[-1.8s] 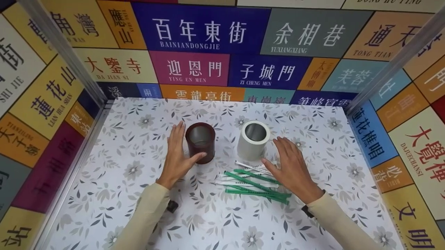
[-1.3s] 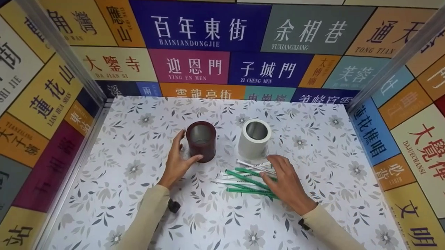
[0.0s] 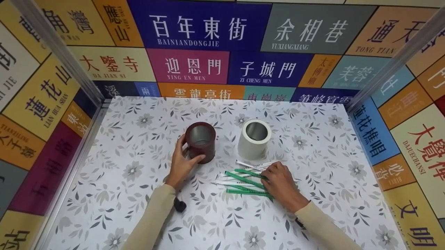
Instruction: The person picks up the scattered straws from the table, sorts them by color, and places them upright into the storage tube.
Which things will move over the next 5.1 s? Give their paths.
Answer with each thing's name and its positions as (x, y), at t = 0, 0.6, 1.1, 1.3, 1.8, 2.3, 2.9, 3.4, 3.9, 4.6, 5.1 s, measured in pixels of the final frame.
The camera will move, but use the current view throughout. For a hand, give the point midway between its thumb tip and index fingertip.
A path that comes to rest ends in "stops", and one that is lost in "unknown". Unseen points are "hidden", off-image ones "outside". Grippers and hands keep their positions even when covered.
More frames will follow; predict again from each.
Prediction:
green wrapped straw: (262, 176) (264, 173) (258, 167) (252, 164) (239, 149) (232, 121) (216, 109) (209, 125) (192, 140) stops
right hand: (265, 173) (266, 170) (259, 163) (253, 160) (242, 146) (236, 119) (220, 110) (213, 124) (222, 137) (241, 173) (250, 180)

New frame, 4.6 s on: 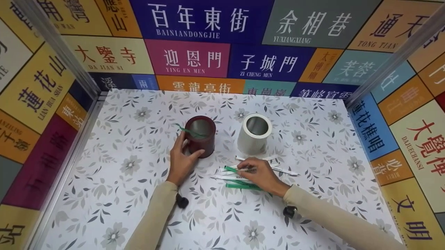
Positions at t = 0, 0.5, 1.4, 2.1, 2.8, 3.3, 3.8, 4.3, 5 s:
green wrapped straw: (241, 173) (252, 178) (257, 178) (258, 174) (246, 163) (234, 151) (226, 131) (214, 118) (206, 111)
right hand: (241, 167) (249, 174) (255, 175) (259, 172) (245, 160) (235, 149) (228, 129) (217, 116) (210, 109)

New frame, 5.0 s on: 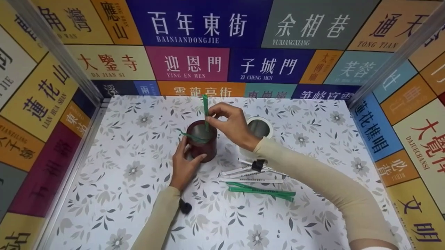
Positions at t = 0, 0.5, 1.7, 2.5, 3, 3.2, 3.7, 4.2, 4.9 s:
green wrapped straw: (207, 115) (210, 126) (213, 133) stops
green wrapped straw: (260, 190) (260, 190) (260, 190) (260, 190) (258, 189) (259, 189) (259, 187) (259, 186) (257, 169)
right hand: (210, 114) (215, 128) (243, 164) (256, 180) (258, 182) (260, 182) (259, 186) (262, 184) (257, 166)

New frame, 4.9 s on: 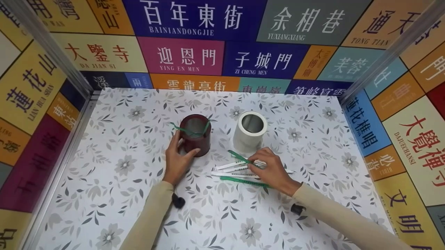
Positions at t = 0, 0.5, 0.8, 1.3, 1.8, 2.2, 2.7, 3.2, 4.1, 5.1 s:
green wrapped straw: (250, 163) (244, 152) (239, 144) (234, 119) (228, 99) (214, 105) (209, 123) (209, 127) stops
right hand: (251, 161) (244, 149) (240, 141) (236, 116) (230, 96) (215, 101) (212, 118) (218, 132) (245, 166) (257, 175)

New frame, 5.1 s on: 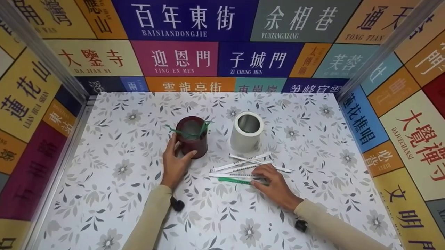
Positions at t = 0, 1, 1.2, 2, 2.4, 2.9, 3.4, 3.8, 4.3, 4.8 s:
green wrapped straw: (251, 183) (252, 184) (251, 184) (248, 179) (247, 166) (236, 139) (227, 117) (216, 107) (207, 103) (202, 120)
right hand: (255, 175) (254, 182) (254, 181) (253, 176) (249, 161) (240, 139) (230, 118) (220, 107) (211, 105) (207, 114)

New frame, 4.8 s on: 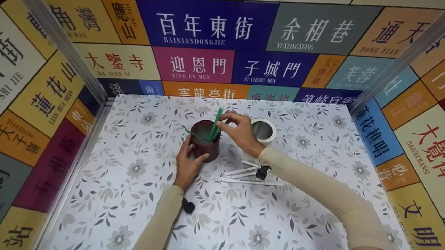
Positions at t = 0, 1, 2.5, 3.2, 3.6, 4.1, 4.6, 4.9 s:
left hand: (203, 140) (203, 140) (201, 141) (229, 157) (244, 149) (253, 138) (256, 134) (256, 134)
right hand: (222, 118) (248, 137) (262, 172) (262, 177) (262, 180) stops

